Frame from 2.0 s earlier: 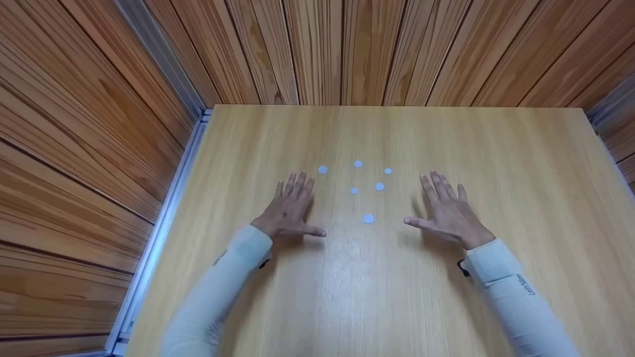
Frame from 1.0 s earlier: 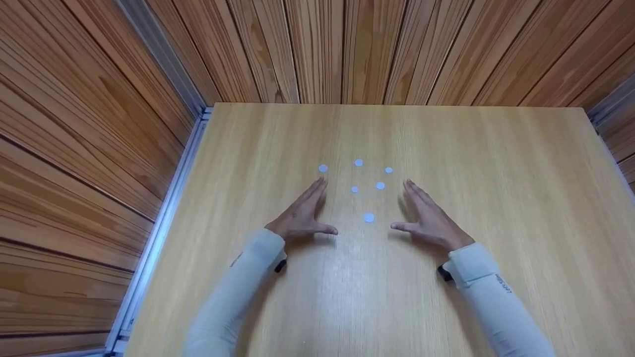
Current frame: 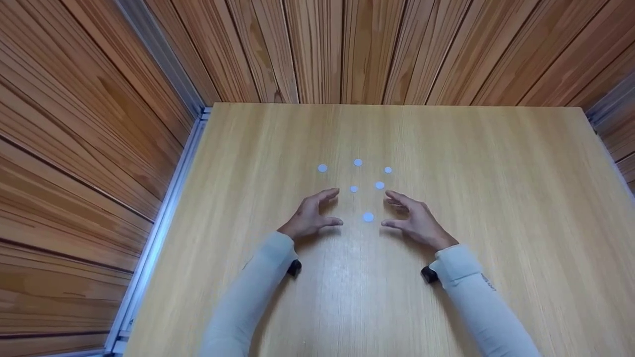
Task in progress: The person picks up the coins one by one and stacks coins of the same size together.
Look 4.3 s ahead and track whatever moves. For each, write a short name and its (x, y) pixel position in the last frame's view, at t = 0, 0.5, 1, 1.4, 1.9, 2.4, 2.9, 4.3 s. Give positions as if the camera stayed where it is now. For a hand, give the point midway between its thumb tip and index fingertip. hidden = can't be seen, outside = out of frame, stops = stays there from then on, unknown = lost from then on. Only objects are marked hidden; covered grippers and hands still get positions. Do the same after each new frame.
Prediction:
large silver coin: (368, 217) (368, 217) (368, 217) (368, 217) (368, 217) (367, 217) (366, 219) (354, 225)
left hand: (345, 207) (354, 212) (363, 214) (366, 215) (368, 216) (369, 217) (368, 220) (357, 224)
right hand: (389, 208) (383, 211) (378, 215) (376, 216) (375, 217) (375, 218) (373, 219) (362, 225)

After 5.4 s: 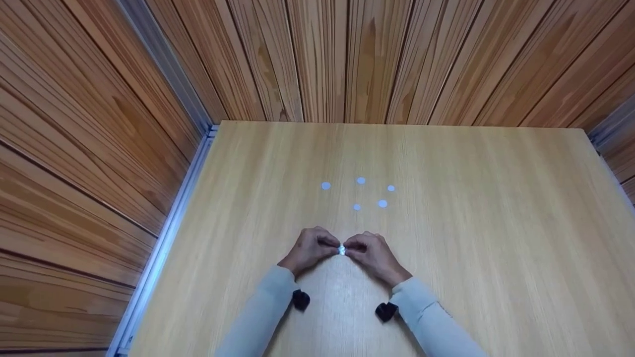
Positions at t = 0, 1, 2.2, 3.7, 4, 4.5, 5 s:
large silver coin: (325, 185) (325, 185) (326, 185) (326, 197) (327, 203) (328, 214) (328, 231)
left hand: (345, 248) (332, 241) (330, 187) (331, 197) (332, 203) (332, 214) (333, 230)

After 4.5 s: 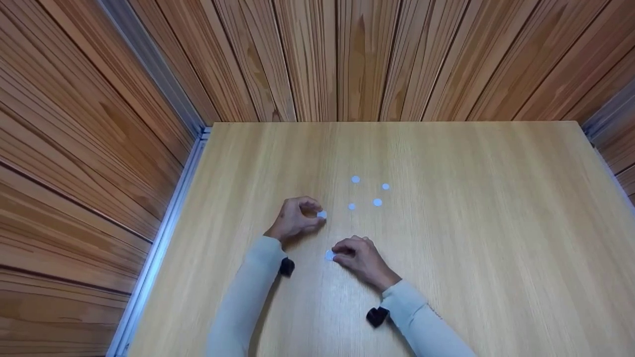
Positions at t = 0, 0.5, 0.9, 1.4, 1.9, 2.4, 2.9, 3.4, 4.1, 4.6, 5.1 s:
large silver coin: (322, 215) (323, 232) (321, 245) (322, 253) (326, 254) stops
left hand: (327, 215) (328, 231) (327, 244) (327, 252) (331, 254) (328, 254) (331, 255) stops

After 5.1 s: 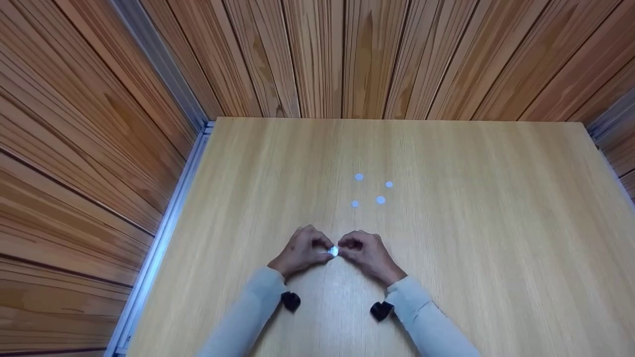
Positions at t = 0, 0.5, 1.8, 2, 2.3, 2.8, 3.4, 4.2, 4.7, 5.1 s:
medium silver coin: (381, 200) (381, 200) (381, 200) (380, 200) (380, 200) (380, 203) (377, 213) (367, 233) (363, 243) (360, 250)
right hand: (343, 247) (357, 232) (386, 202) (386, 201) (385, 200) (385, 203) (382, 213) (371, 234) (367, 244) (364, 250)

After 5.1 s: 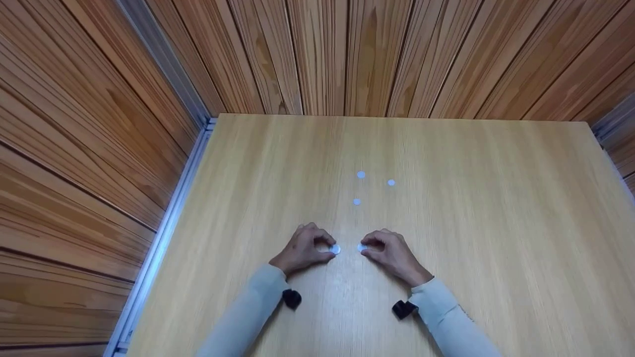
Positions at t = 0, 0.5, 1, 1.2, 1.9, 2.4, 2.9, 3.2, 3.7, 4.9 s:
left hand: (340, 250) (341, 250) (348, 251) (352, 251) (360, 252) stops
right hand: (365, 248) (365, 252) (365, 253) (365, 253) (366, 253) (366, 253) (366, 252) (370, 243) (378, 207) (367, 177)

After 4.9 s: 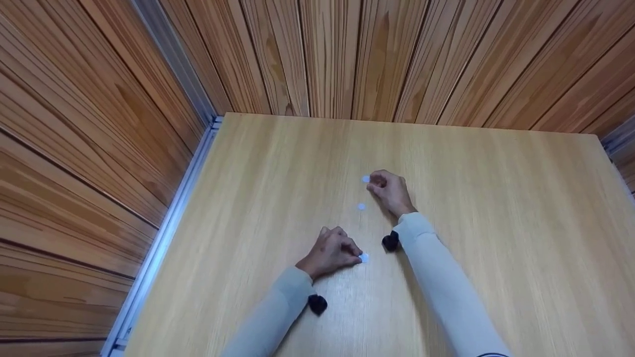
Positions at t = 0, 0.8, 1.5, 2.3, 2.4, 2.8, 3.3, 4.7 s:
medium silver coin: (366, 179) (366, 181) (369, 188) (376, 193) (376, 193) (380, 194) (385, 199) (384, 228)
right hand: (373, 182) (371, 181) (373, 188) (379, 192) (379, 192) (384, 194) (389, 199) (390, 229)

